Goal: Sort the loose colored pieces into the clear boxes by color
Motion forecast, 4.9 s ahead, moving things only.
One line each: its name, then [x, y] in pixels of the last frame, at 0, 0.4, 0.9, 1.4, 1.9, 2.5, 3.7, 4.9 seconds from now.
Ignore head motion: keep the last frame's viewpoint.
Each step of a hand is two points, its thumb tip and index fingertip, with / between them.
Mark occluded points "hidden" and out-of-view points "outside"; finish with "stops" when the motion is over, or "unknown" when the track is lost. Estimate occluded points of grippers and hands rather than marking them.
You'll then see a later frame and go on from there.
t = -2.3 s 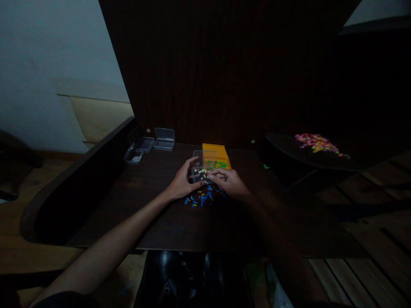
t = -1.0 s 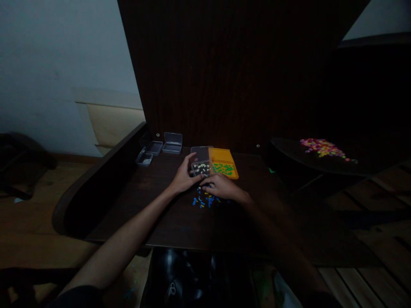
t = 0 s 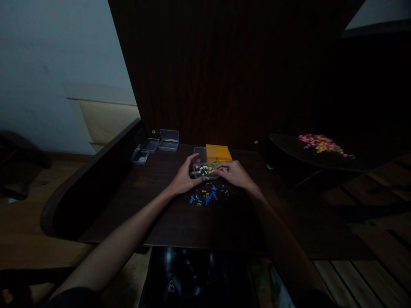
clear box with white pieces: [202, 168] [204, 172] [202, 168] [202, 169] [201, 167] [202, 169] [206, 174] [197, 161]
left hand: [207, 179]/[200, 155] [209, 183]/[204, 158] [205, 179]/[200, 156] [206, 179]/[200, 155] [205, 177]/[198, 155] [207, 179]/[200, 156] [210, 184]/[205, 159] [202, 172]/[192, 152]
right hand: [215, 171]/[214, 172] [214, 178]/[210, 178] [203, 195]/[201, 195] [201, 197]/[199, 198] [204, 193]/[202, 194] [220, 170]/[221, 170] [216, 177]/[210, 173] [219, 170]/[214, 169]

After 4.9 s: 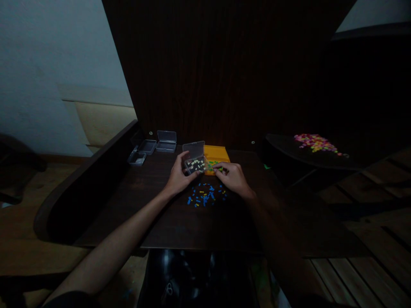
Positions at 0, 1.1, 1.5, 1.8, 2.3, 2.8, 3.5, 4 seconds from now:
clear box with white pieces: [194, 162] [185, 160] [186, 156] [187, 152] [189, 148] stops
left hand: [200, 172]/[189, 152] [189, 168]/[180, 160] [188, 165]/[181, 158] [192, 159]/[183, 154] [194, 160]/[186, 154] [169, 156]/[167, 148] [168, 158]/[171, 157] [171, 161]/[175, 158]
right hand: [216, 170]/[211, 170] [220, 173]/[214, 176] [222, 179]/[216, 182] [222, 178]/[216, 182] [223, 177]/[217, 180] [225, 175]/[220, 179] stops

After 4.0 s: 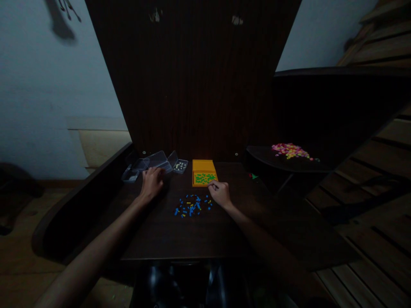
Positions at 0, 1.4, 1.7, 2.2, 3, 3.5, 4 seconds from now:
larger clear hinged box: [159, 165] [202, 180] [198, 180] [191, 177] [189, 177] [188, 177] [185, 177]
left hand: [162, 176]/[165, 173] [195, 188]/[196, 179] [195, 188]/[196, 173] [192, 186]/[189, 170] [190, 183]/[186, 168] [187, 184]/[183, 170] [186, 182]/[182, 168]
right hand: [211, 185]/[208, 190] [210, 176]/[208, 181] [210, 176]/[207, 181] [208, 197]/[209, 194] [206, 195]/[206, 195] stops

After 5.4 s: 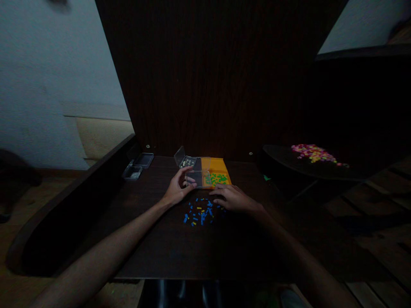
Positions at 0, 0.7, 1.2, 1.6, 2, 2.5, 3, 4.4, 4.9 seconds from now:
right hand: [215, 201]/[208, 195] [215, 200]/[212, 196] [212, 201]/[210, 197] [212, 199]/[211, 201] [213, 197]/[212, 199] [200, 182]/[199, 183] [201, 186]/[197, 184] [224, 203]/[221, 206] [228, 204]/[224, 203]

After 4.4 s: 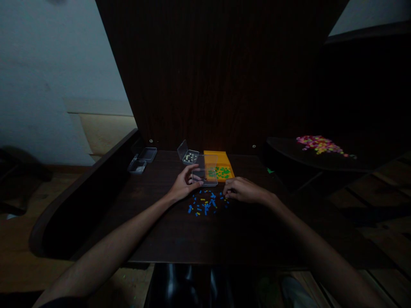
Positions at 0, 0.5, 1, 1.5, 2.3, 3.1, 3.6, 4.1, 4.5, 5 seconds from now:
right hand: [227, 195]/[224, 197] [231, 196]/[227, 194] [227, 194]/[224, 196] [228, 194]/[226, 195] [228, 192]/[226, 193] [211, 178]/[211, 179] [224, 192]/[222, 193] [221, 194]/[220, 194] stops

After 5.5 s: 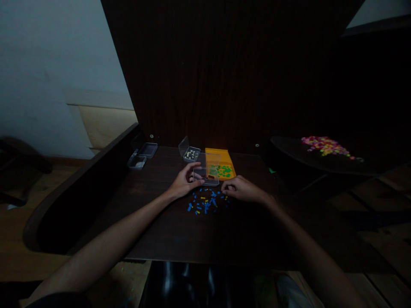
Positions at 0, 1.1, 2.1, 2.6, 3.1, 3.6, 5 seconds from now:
right hand: [225, 192]/[223, 194] [231, 194]/[230, 194] [213, 181]/[210, 181] [225, 195]/[224, 196] [229, 195]/[231, 195] [228, 194]/[234, 193] [218, 196]/[217, 196]

